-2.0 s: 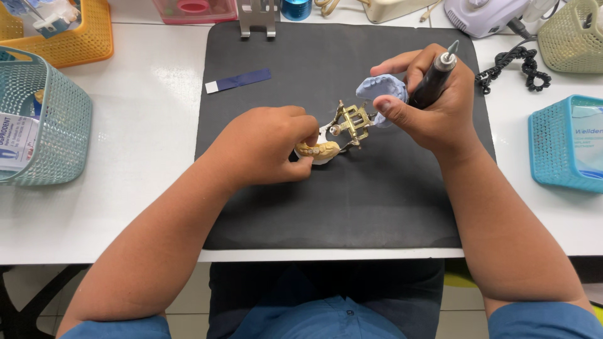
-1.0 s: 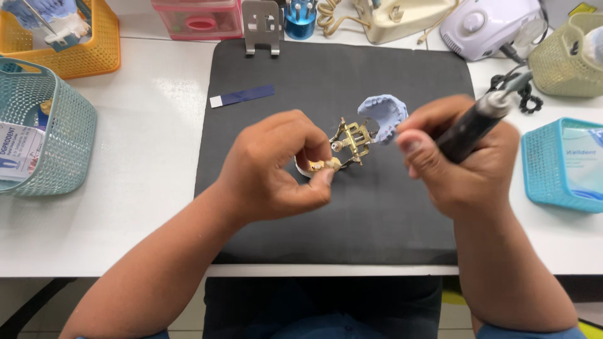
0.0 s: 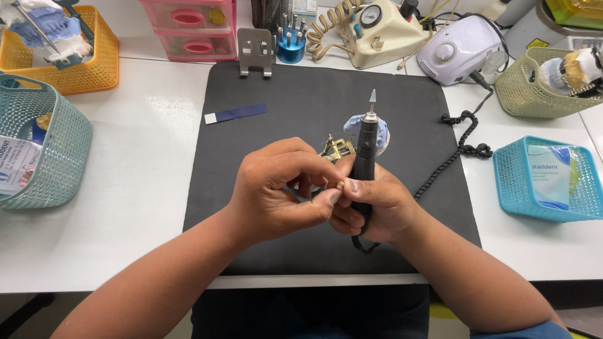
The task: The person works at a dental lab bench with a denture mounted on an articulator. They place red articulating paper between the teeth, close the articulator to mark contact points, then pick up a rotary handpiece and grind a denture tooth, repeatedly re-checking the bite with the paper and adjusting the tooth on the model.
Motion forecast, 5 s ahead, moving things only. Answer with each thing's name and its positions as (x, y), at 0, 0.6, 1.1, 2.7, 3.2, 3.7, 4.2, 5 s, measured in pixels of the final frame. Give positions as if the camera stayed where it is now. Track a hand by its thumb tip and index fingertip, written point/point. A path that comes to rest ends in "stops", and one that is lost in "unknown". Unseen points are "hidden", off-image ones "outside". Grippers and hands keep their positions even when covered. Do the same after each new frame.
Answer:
black rotary handpiece: (365, 165) (447, 114) hidden hidden hidden hidden (371, 141) (529, 71)
small ivory denture tooth: (340, 186) (290, 130) (297, 122) (297, 155) (311, 150) (317, 144) (318, 157) (297, 147)
left hand: (334, 191)/(336, 177) (292, 134)/(287, 131) (301, 123)/(297, 122) (299, 158)/(297, 153) (311, 157)/(308, 152) (317, 150)/(314, 144) (317, 164)/(318, 157) (295, 152)/(299, 148)
right hand: (353, 181)/(342, 186) (428, 119)/(425, 114) unknown

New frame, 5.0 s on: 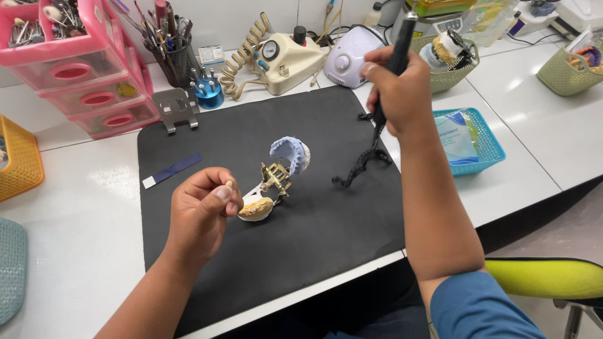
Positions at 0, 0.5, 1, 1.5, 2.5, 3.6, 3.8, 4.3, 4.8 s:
black rotary handpiece: (396, 66) (382, 67) (382, 62) (370, 53) (407, 73) (365, 68) (361, 65) (333, 110) (288, 192)
small ivory denture tooth: (229, 185) (224, 174) (233, 176) (241, 174) (232, 182) (238, 184) (242, 184) (246, 187) (252, 196)
left hand: (229, 190)/(232, 185) (222, 179)/(225, 176) (232, 181)/(234, 178) (240, 179)/(245, 176) (231, 187)/(234, 181) (237, 189)/(240, 184) (240, 188)/(244, 185) (245, 195)/(245, 188) (248, 205)/(250, 196)
right hand: (364, 72)/(365, 64) (355, 63)/(368, 69) (351, 60)/(369, 68) (353, 53)/(364, 63) (407, 58)/(401, 59) (357, 76)/(355, 65) (355, 77)/(355, 66) (311, 117)/(321, 113) (252, 219)/(287, 190)

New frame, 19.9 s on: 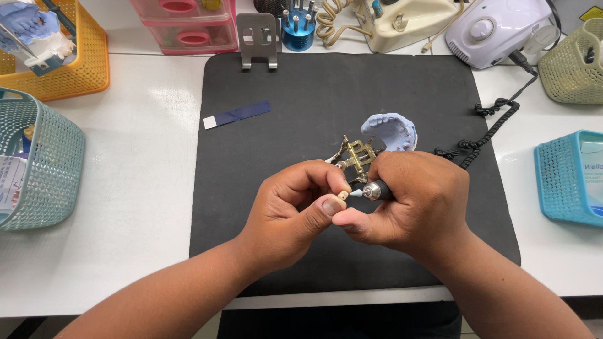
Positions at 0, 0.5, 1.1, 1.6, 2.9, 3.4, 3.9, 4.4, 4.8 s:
left hand: (334, 205)/(342, 195) (339, 210)/(334, 195) (341, 210)/(335, 194) (341, 210)/(335, 195) (342, 206)/(331, 192) (343, 211)/(327, 200) (341, 217)/(331, 204) (342, 217)/(335, 203) (341, 216)/(336, 202)

